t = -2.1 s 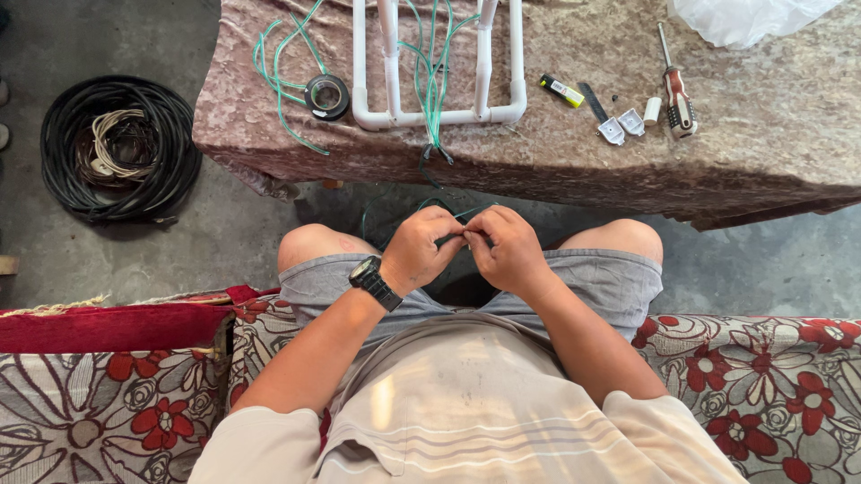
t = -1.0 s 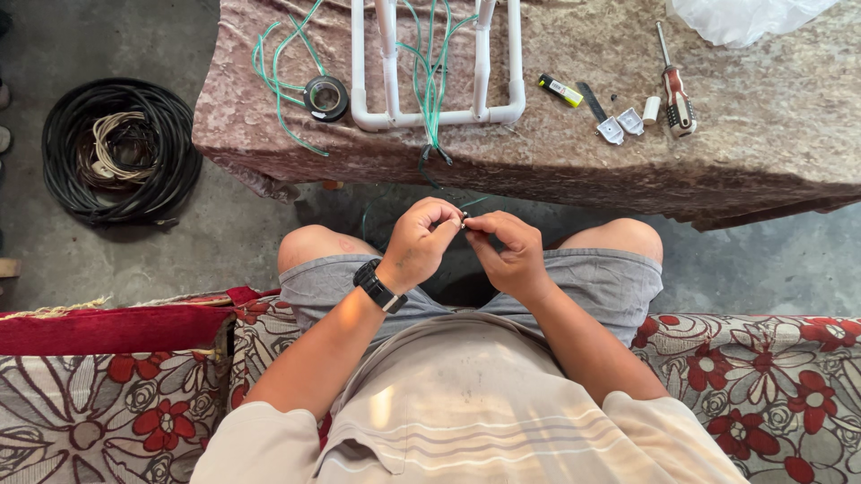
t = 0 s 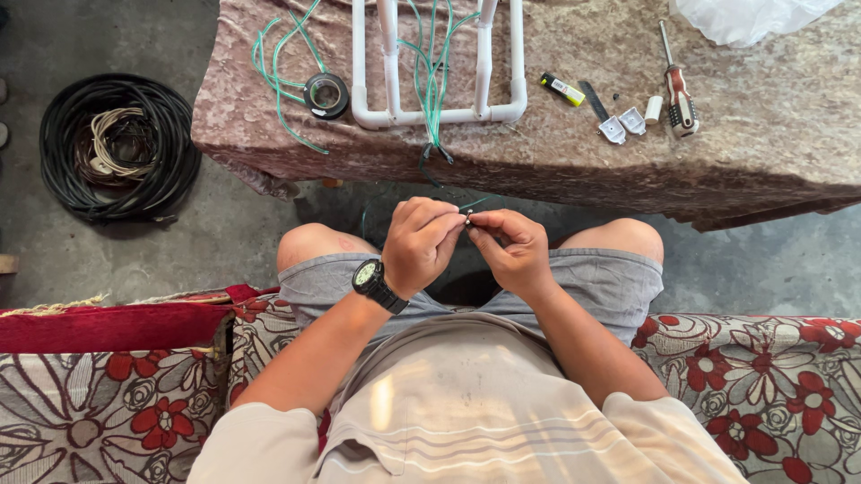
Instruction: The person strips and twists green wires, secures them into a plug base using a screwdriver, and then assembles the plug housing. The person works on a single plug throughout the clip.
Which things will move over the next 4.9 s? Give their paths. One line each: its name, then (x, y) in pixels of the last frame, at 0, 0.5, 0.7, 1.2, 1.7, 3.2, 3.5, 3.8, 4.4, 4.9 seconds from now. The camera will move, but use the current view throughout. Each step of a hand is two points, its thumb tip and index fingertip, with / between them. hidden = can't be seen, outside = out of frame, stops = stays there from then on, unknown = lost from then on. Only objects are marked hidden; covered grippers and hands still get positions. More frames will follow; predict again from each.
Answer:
thin green wire: (471, 204) (455, 221) (449, 228) (476, 204) (468, 206) (474, 203) (454, 228) (467, 203) (474, 210) (472, 212)
left hand: (461, 226)/(460, 219) (462, 228)/(461, 224) (460, 232)/(455, 212) (459, 222)/(466, 216) (461, 228)/(459, 224) (460, 229)/(459, 226) (454, 235)/(443, 221) (461, 225)/(460, 222) (462, 239)/(460, 235) (455, 233)/(451, 222)

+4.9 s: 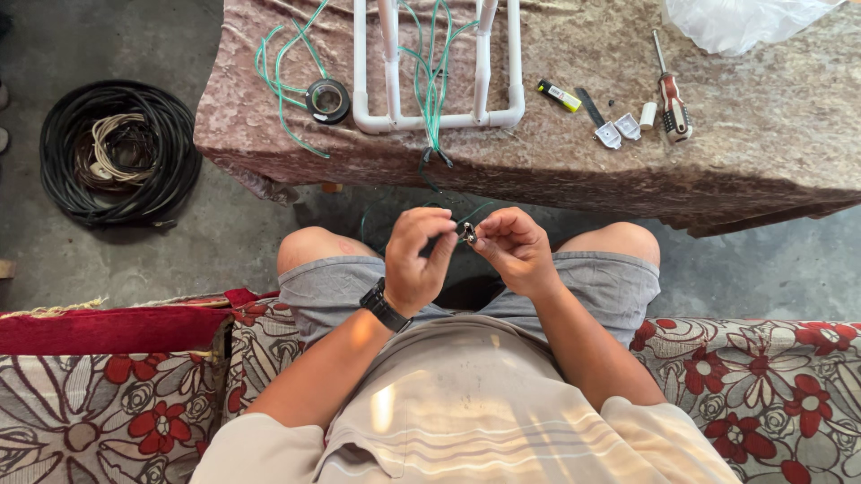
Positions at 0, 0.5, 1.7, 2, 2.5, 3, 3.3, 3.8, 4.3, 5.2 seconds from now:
thin green wire: (471, 215) (476, 212) (458, 207) (464, 208) (471, 211) (466, 206) (468, 207) (468, 206) (464, 207) (456, 248)
left hand: (455, 236)/(451, 225) (469, 244)/(466, 235) (458, 235)/(449, 231) (460, 232)/(453, 228) (450, 227)/(453, 225) (457, 229)/(457, 226) (461, 232)/(459, 227) (451, 222)/(457, 220) (463, 237)/(459, 227) (449, 228)/(461, 217)

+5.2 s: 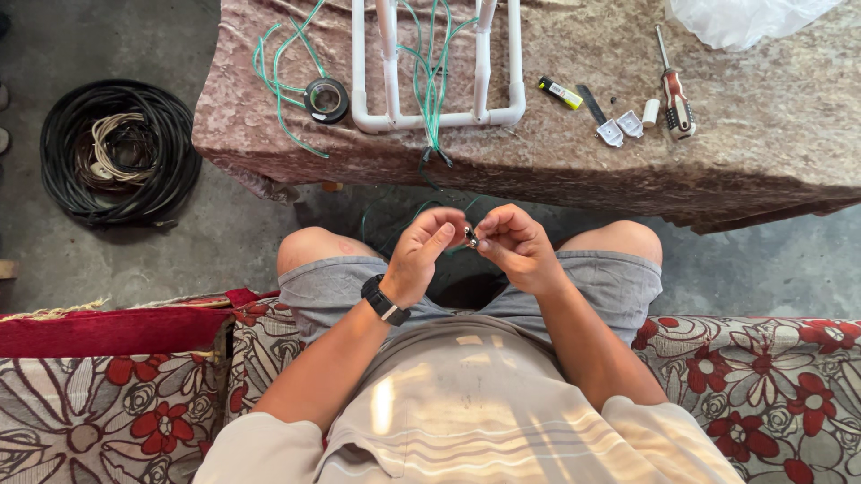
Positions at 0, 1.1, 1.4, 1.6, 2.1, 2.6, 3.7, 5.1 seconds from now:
small black plug base with metal pins: (471, 237) (466, 225) (463, 211) (465, 212) (468, 215) (466, 215) (450, 221) (413, 218)
screwdriver with red and black handle: (673, 89) (673, 89) (673, 89) (673, 89) (673, 89) (673, 89) (673, 89) (546, 206)
thin green wire: (455, 247) (439, 202) (451, 198) (448, 200) (447, 201) (447, 202) (461, 209) (440, 208)
left hand: (448, 227)/(460, 216) (460, 227)/(470, 215) (459, 218)/(459, 202) (462, 220)/(461, 203) (466, 224)/(464, 208) (465, 225)/(462, 207) (448, 225)/(453, 215) (418, 224)/(423, 219)
right hand: (482, 245)/(487, 227) (488, 227)/(490, 213) (478, 226)/(476, 217) (471, 226)/(470, 214) (475, 223)/(479, 221) (477, 225)/(481, 205) (479, 224)/(477, 213) (559, 232)/(564, 208)

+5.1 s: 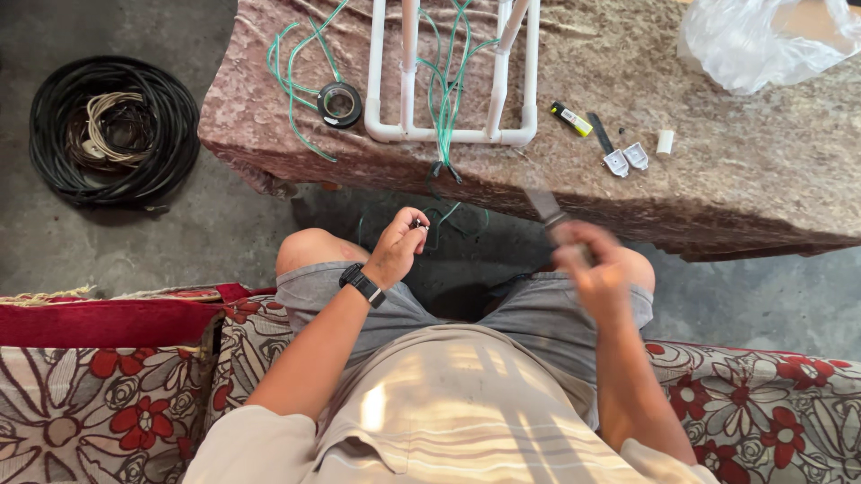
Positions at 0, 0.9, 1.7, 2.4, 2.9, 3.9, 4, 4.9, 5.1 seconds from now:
small black plug base with metal pins: (418, 225) (431, 225) (439, 221) (427, 227) (422, 225) (427, 213) (428, 214) stops
screwdriver with red and black handle: (558, 226) (509, 257) (511, 256) (497, 264) (484, 270) (499, 263) stops
left hand: (423, 231)/(428, 226) (429, 239)/(436, 210) (432, 231)/(443, 208) (417, 220)/(430, 214) (415, 216)/(420, 210) (428, 219)/(432, 205) (430, 217)/(434, 205) stops
right hand: (563, 250)/(569, 227) (524, 284)/(530, 257) (529, 275)/(526, 260) (513, 285)/(507, 270) (495, 291)/(492, 274) (507, 288)/(513, 263) stops

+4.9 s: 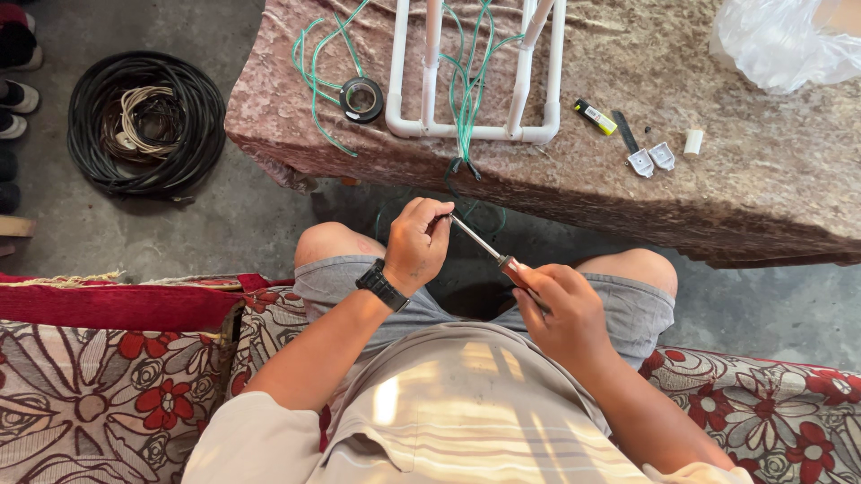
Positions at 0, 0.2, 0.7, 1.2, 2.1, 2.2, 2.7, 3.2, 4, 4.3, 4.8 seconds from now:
small black plug base with metal pins: (445, 218) (447, 214) (448, 215) (450, 211) (454, 210) (454, 214) (453, 213) (454, 211) (459, 208) (460, 210) (495, 231)
screwdriver with red and black handle: (511, 268) (509, 267) (506, 270) (512, 268) (512, 270) (512, 271) (514, 266) (512, 267) (536, 255) (536, 257) (529, 223)
thin green wire: (470, 211) (470, 208) (468, 208) (470, 207) (496, 222) (496, 223) (497, 224) (496, 223) hidden hidden hidden
left hand: (446, 216)/(451, 207) (447, 212)/(451, 203) (444, 211)/(449, 203) (447, 208)/(452, 200) (453, 208)/(457, 199) (453, 210)/(457, 203) (453, 212)/(457, 204) (452, 210)/(457, 203) (451, 217)/(462, 192) (453, 219)/(463, 193) (486, 240)/(498, 216)
right hand: (517, 288)/(520, 267) (517, 289)/(522, 267) (514, 300)/(521, 276) (533, 272)/(515, 271) (537, 279)/(515, 277) (541, 286)/(521, 282) (517, 286)/(519, 261) (526, 275)/(515, 269) (545, 275)/(546, 254) (547, 276)/(547, 255) (501, 246)/(515, 233)

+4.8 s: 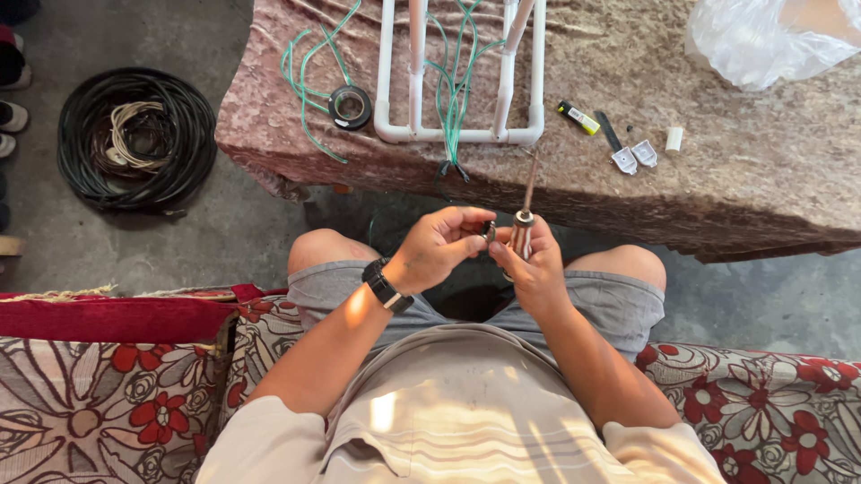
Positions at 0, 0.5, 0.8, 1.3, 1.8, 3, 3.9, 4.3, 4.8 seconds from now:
small black plug base with metal pins: (490, 231) (486, 245) (488, 243) (445, 201) (447, 201) (496, 226) (488, 218) (478, 233) (442, 193)
screwdriver with red and black handle: (522, 223) (500, 223) (513, 219) (517, 253) (516, 253) (544, 196) (531, 195) (505, 205) (505, 254)
thin green wire: hidden (464, 282) (481, 272) (452, 227) (450, 234) hidden hidden (447, 217) hidden
left hand: (480, 241)/(491, 217) (477, 251)/(492, 234) (478, 252)/(492, 232) (437, 211)/(443, 187) (438, 209)/(447, 185) (488, 243)/(493, 215) (476, 228)/(478, 227) (473, 232)/(478, 243) (428, 197)/(433, 200)
right hand: (496, 246)/(509, 233) (483, 256)/(479, 237) (488, 254)/(498, 236) (520, 270)/(527, 249) (520, 271)/(530, 246) (505, 227)/(524, 217) (493, 222)/(510, 212) (485, 236)/(499, 224) (507, 268)/(512, 248)

